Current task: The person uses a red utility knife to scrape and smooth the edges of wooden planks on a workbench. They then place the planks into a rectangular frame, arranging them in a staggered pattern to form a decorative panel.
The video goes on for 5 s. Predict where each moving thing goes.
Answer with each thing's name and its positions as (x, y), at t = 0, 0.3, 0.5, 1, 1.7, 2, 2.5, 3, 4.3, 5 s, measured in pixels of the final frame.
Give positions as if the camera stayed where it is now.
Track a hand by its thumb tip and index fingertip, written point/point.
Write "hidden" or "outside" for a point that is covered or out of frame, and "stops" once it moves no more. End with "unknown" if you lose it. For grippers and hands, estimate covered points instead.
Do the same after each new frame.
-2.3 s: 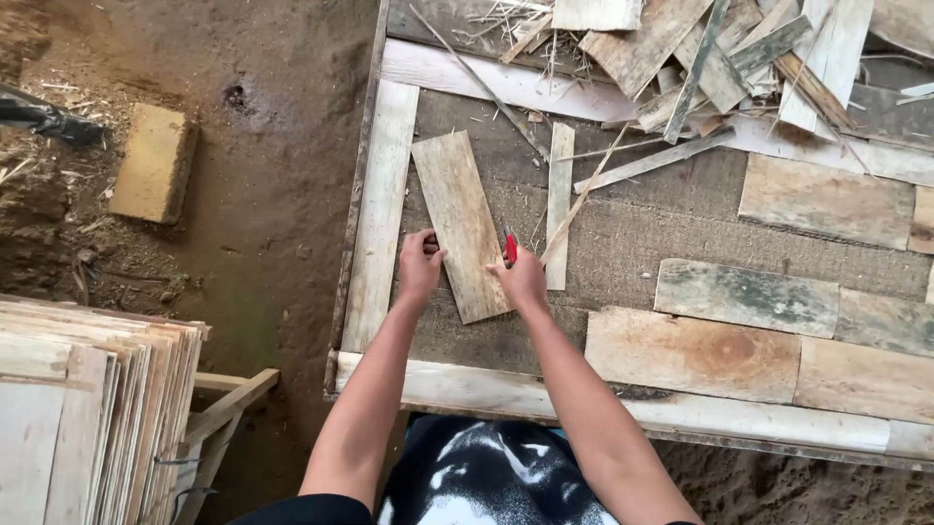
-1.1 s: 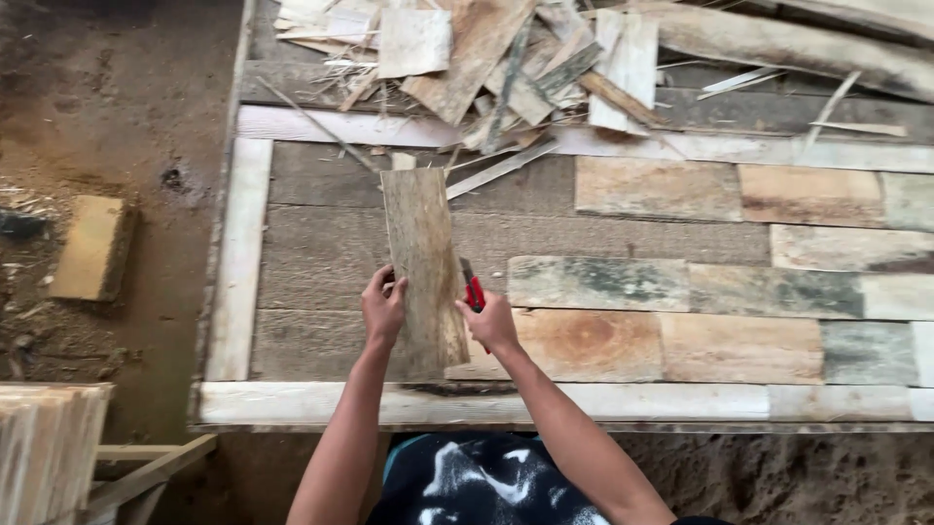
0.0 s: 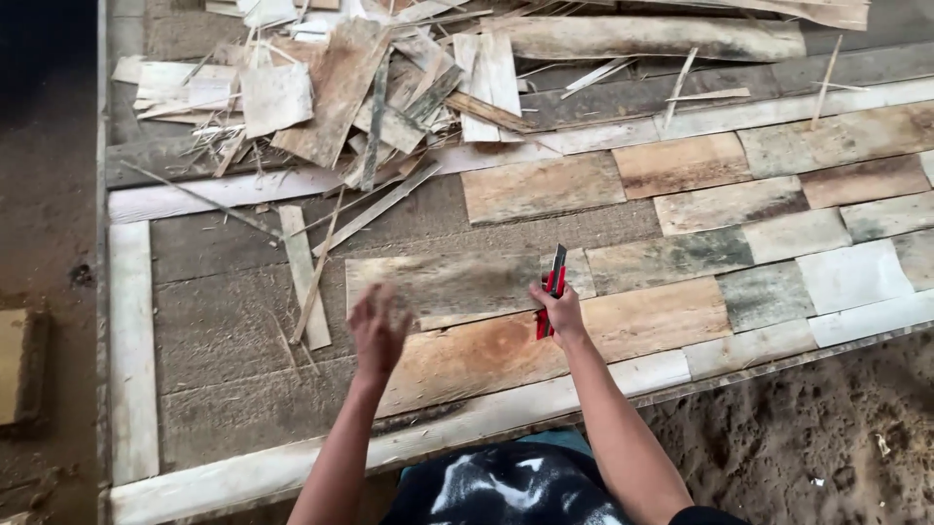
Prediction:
weathered rectangular wooden plank: (445, 289) (495, 286) (539, 270) (594, 226) (598, 227) (587, 240) (547, 265) (430, 372) (296, 389) (206, 349)
red utility knife: (553, 290) (600, 279) (641, 264) (681, 223) (687, 219) (688, 224) (590, 277) (482, 354) (356, 374) (276, 365)
left hand: (411, 309)/(396, 286) (434, 292)/(394, 277) (471, 277)/(447, 263) (532, 233)/(516, 220) (526, 229)/(516, 223) (500, 248)/(487, 241) (489, 335)/(475, 336) (424, 417)/(407, 388) (288, 407)/(275, 396) (173, 372)/(173, 355)
right hand: (528, 283)/(539, 280) (579, 272)/(589, 270) (619, 261)/(625, 260) (667, 226)/(666, 224) (670, 221)/(670, 216) (668, 216)/(669, 215) (568, 278)/(575, 276) (453, 372)/(469, 358) (327, 390)/(336, 377) (247, 384)/(261, 365)

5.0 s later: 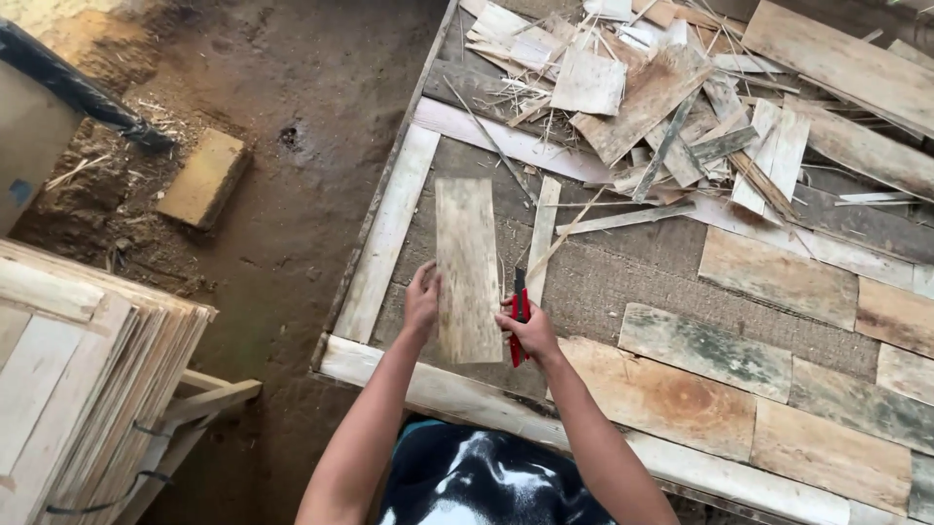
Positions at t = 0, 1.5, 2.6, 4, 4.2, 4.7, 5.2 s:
red utility knife: (520, 314) (510, 281) (501, 282) (503, 248) (498, 257) (504, 254) (495, 220)
left hand: (434, 275)/(436, 260) (434, 240)/(426, 217) (438, 245)/(433, 221) (464, 265)/(467, 205) stops
right hand: (493, 317)/(502, 306) (496, 271)/(498, 275) (483, 276)/(488, 279) (490, 243)/(491, 247) (483, 260)/(488, 259) (496, 245)/(494, 254) (485, 214)/(494, 211)

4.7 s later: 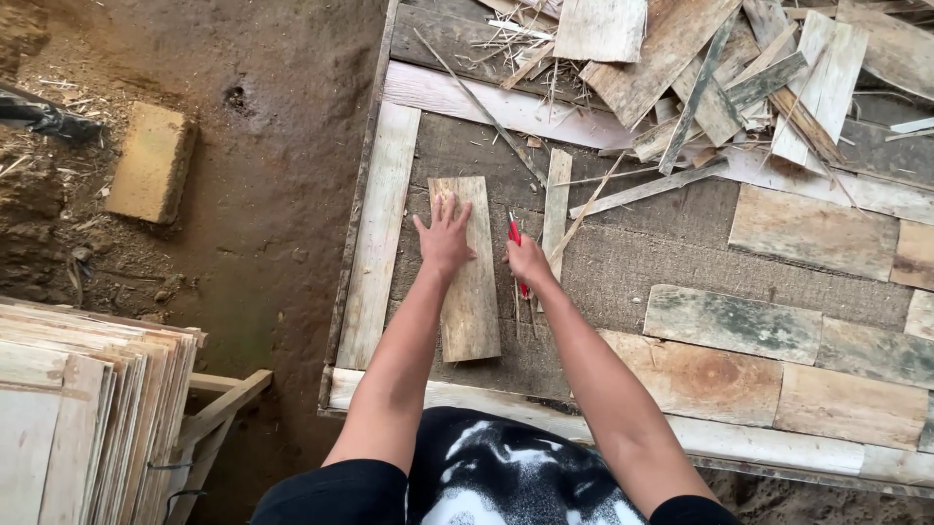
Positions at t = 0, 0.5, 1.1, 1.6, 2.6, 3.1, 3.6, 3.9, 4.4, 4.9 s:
red utility knife: (518, 252) (508, 224) (494, 202) (493, 199) (492, 197) (491, 195) (489, 200) (490, 209) (493, 223) (494, 244)
right hand: (508, 245)/(506, 251) (496, 221)/(504, 210) (478, 220)/(492, 217) (479, 213)/(491, 211) (477, 214)/(490, 210) (475, 211)/(489, 206) (467, 220)/(487, 212) (474, 227)/(491, 218) (473, 240)/(493, 233) (479, 258)/(496, 251)

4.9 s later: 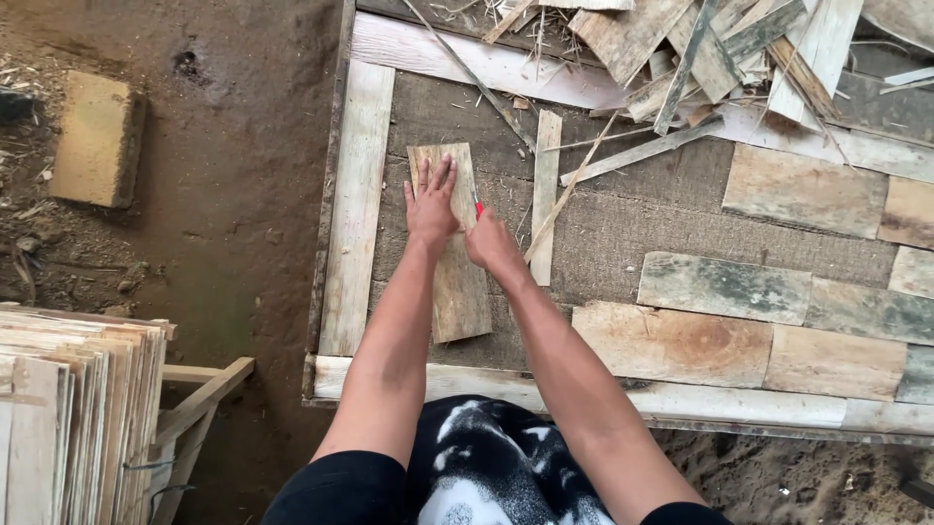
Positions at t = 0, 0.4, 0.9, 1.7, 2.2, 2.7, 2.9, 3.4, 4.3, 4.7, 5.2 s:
red utility knife: (480, 217) (481, 222) (484, 221) (485, 235) (489, 254) (489, 256) (488, 259) (492, 279) (492, 299) (492, 299) (496, 319)
left hand: (460, 230)/(454, 167) (459, 215)/(459, 180) (464, 249)/(464, 192) (466, 245)/(463, 190) (463, 247)/(467, 205) (468, 265)/(470, 220) (469, 263)/(469, 220) (470, 265)/(471, 223) (470, 279)/(472, 238) (472, 298)/(478, 259) (475, 297)/(477, 259)
right hand: (465, 233)/(483, 225) (466, 241)/(482, 233) (476, 238)/(478, 246) (477, 253)/(481, 258) (483, 267)/(484, 277) (478, 266)/(479, 281) (475, 272)/(481, 284) (485, 295)/(487, 304) (483, 317)/(490, 314) (480, 308)/(489, 316) (484, 340)/(493, 328)

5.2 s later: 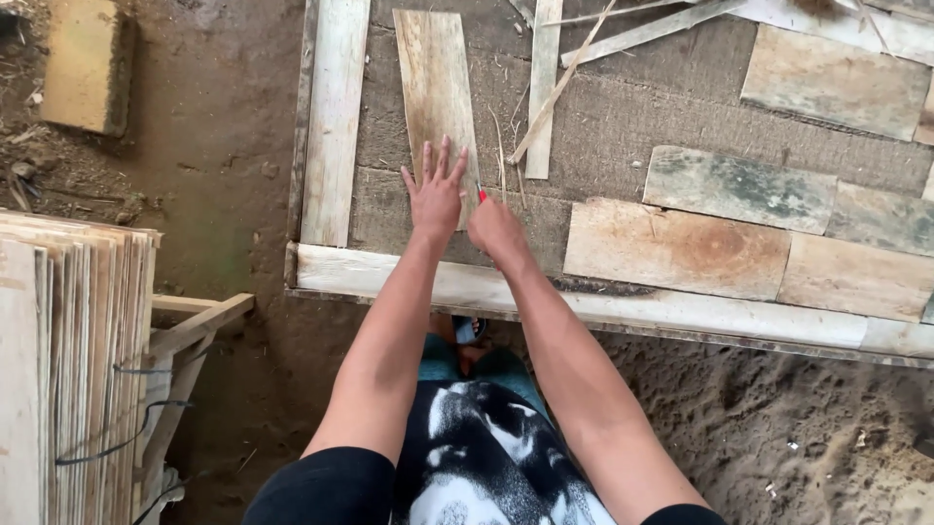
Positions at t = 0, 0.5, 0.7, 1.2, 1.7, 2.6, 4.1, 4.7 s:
weathered rectangular wooden plank: (438, 121) (439, 121) (438, 121) (439, 111) (442, 121) (620, 118) (692, 102) (616, 106)
red utility knife: (485, 206) (487, 217) (488, 229) (489, 245) (537, 268) (682, 182) (733, 152) (671, 134)
thin wood sliver: hidden hidden hidden hidden hidden hidden (769, 76) (664, 69)
left hand: (465, 194)/(467, 150) (464, 208)/(470, 167) (463, 205)/(468, 163) (462, 208)/(468, 162) (442, 170)/(405, 132) (567, 145)/(570, 125) (700, 135)/(682, 110) (640, 123)/(621, 104)
right hand: (471, 223)/(483, 219) (479, 223)/(480, 240) (482, 237)/(485, 246) (493, 257)/(494, 261) (530, 254)/(523, 269) (650, 167)/(650, 167) (713, 135)/(711, 129) (648, 118)/(650, 117)

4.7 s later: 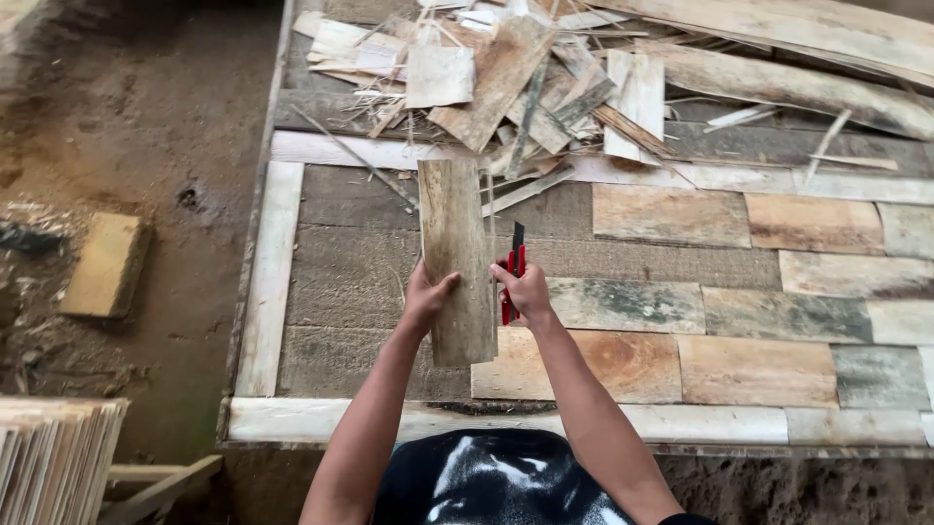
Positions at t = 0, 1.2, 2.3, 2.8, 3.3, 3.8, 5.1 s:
weathered rectangular wooden plank: (457, 262) (375, 253) (373, 217) (350, 238) (361, 265) stops
red utility knife: (514, 274) (510, 203) (428, 216) (418, 211) (388, 232) (365, 221) (361, 219)
thin wood sliver: (490, 233) hidden hidden hidden (451, 218) stops
left hand: (464, 274)/(450, 263) (379, 266)/(368, 252) (333, 242)/(322, 204) (335, 215)/(318, 201) (360, 258)/(348, 227) (372, 265)/(360, 233) (376, 267)/(360, 229)
right hand: (492, 266)/(496, 264) (492, 185)/(502, 192) (404, 207)/(411, 223) (402, 201)/(404, 203) (380, 240)/(393, 246) (354, 233)/(371, 235) (350, 238)/(367, 235)

